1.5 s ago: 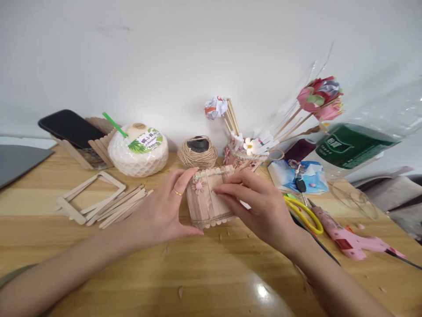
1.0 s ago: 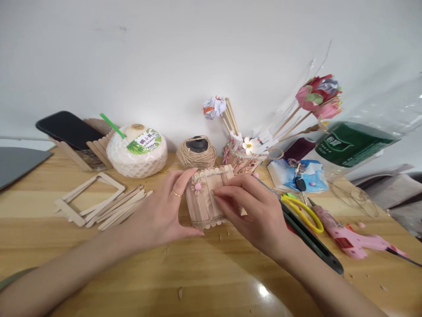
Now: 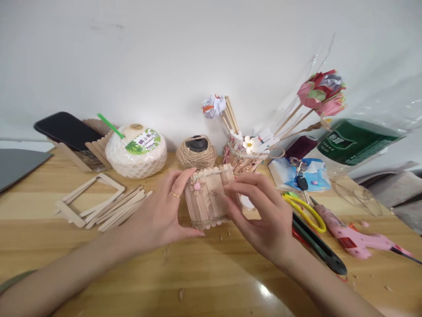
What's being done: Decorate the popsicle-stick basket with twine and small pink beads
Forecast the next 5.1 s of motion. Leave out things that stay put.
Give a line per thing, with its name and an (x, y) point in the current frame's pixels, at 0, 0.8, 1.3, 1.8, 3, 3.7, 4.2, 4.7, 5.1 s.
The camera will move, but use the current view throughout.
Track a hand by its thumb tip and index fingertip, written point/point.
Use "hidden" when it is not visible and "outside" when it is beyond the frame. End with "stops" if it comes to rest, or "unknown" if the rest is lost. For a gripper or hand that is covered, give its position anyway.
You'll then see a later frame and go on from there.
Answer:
popsicle-stick basket: (209, 197) (208, 213) (204, 216) (204, 217) (207, 216) (205, 215) stops
left hand: (202, 228)/(196, 169) (198, 214)/(199, 192) (198, 214)/(194, 202) (198, 215)/(195, 204) (195, 216)/(193, 206) (197, 212)/(195, 205) (192, 215)/(194, 205) (197, 209)/(192, 207) (196, 210)/(192, 209)
right hand: (227, 198)/(224, 190) (209, 228)/(211, 210) (219, 219)/(207, 220) (218, 221)/(208, 223) (214, 222)/(222, 220) (212, 221)/(212, 221) (213, 216)/(212, 221) stops

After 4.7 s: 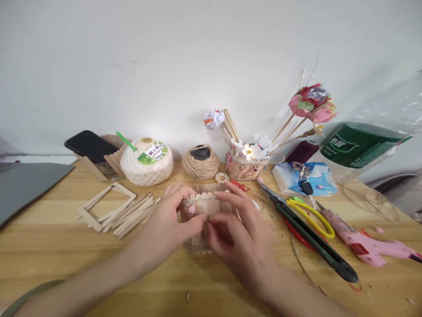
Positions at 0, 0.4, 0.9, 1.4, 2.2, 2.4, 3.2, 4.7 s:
popsicle-stick basket: (207, 218) (206, 218) (209, 217) (207, 217) (207, 214) (207, 213) (201, 198) (207, 209)
left hand: (201, 213)/(196, 211) (200, 214)/(196, 213) (196, 207)/(197, 207) (198, 217)/(195, 208) (198, 215)/(196, 205) (200, 215)/(196, 204) (197, 199)/(186, 193) (199, 211)/(189, 199)
right hand: (214, 218)/(213, 223) (213, 217)/(212, 223) (221, 219)/(221, 215) (217, 221)/(211, 219) (217, 217)/(224, 227) (217, 220)/(220, 229) (183, 263)/(177, 263) (176, 263)/(173, 269)

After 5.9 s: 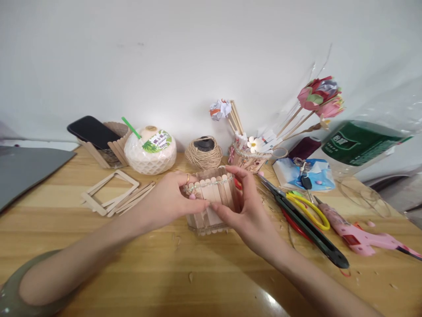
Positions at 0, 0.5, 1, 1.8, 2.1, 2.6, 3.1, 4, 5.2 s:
left hand: (208, 203)/(203, 202) (208, 203)/(203, 201) (204, 202)/(196, 203) (205, 200)/(206, 196) (205, 197)/(201, 196) (204, 211)/(206, 201) (203, 212)/(202, 205) (201, 213)/(199, 210) (199, 209)/(197, 206)
right hand: (217, 201)/(225, 170) (218, 204)/(226, 171) (216, 200)/(226, 172) (218, 200)/(224, 169) (230, 195)/(227, 166) (223, 209)/(215, 205) (227, 210)/(218, 205) (268, 190)/(267, 193) (230, 195)/(225, 201)

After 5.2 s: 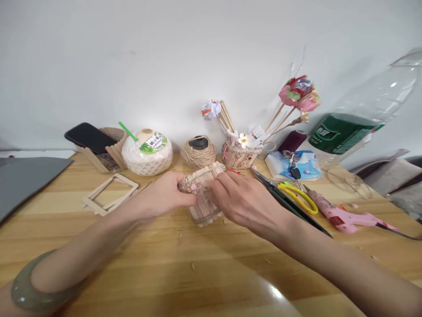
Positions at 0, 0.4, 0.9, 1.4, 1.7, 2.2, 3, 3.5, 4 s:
right hand: (224, 187)/(220, 193) (249, 181)/(243, 183) (213, 197)/(210, 194) (214, 199)/(212, 204) (214, 198)/(211, 203) (224, 188)/(231, 194) (228, 183)/(227, 189) (222, 186)/(220, 192) (243, 177)/(248, 181)

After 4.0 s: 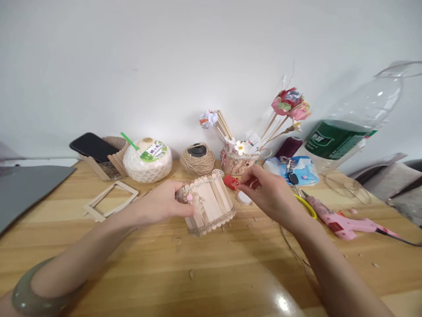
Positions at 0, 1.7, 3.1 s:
popsicle-stick basket: (208, 203) (225, 206) (241, 196)
pink hot glue gun: (335, 222) (400, 234) (297, 218)
left hand: (194, 212)/(193, 208) (220, 214)/(215, 206) (237, 204)/(236, 200)
right hand: (239, 183)/(244, 187) (345, 221)/(336, 203) (288, 231)/(284, 215)

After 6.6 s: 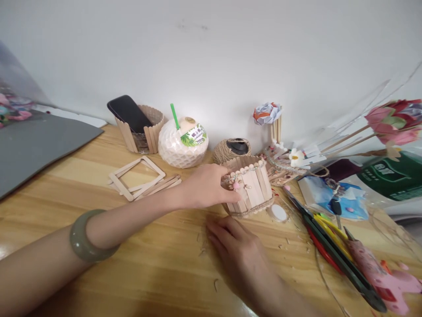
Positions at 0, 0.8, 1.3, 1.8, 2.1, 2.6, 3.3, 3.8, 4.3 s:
popsicle-stick basket: (248, 186) (246, 195) (248, 201) stops
small snippet of twine: hidden (274, 218) (268, 209) (273, 210) (269, 211) (273, 207) (252, 207) (250, 201) (254, 203)
left hand: (238, 195)/(229, 193) (234, 198)/(240, 191) (236, 204)/(239, 196) (236, 204)/(240, 195) (238, 211)/(239, 190) (238, 210)/(235, 194) (239, 213)/(238, 205) (244, 213)/(240, 205) (238, 211)/(235, 201)
right hand: (216, 234)/(206, 230) (275, 221)/(275, 229) (272, 209)/(270, 216) (276, 212)/(279, 213) (277, 213)/(274, 211) (278, 212)/(278, 205) (271, 210)/(254, 211) (268, 203)/(253, 203) (265, 209)/(258, 208)

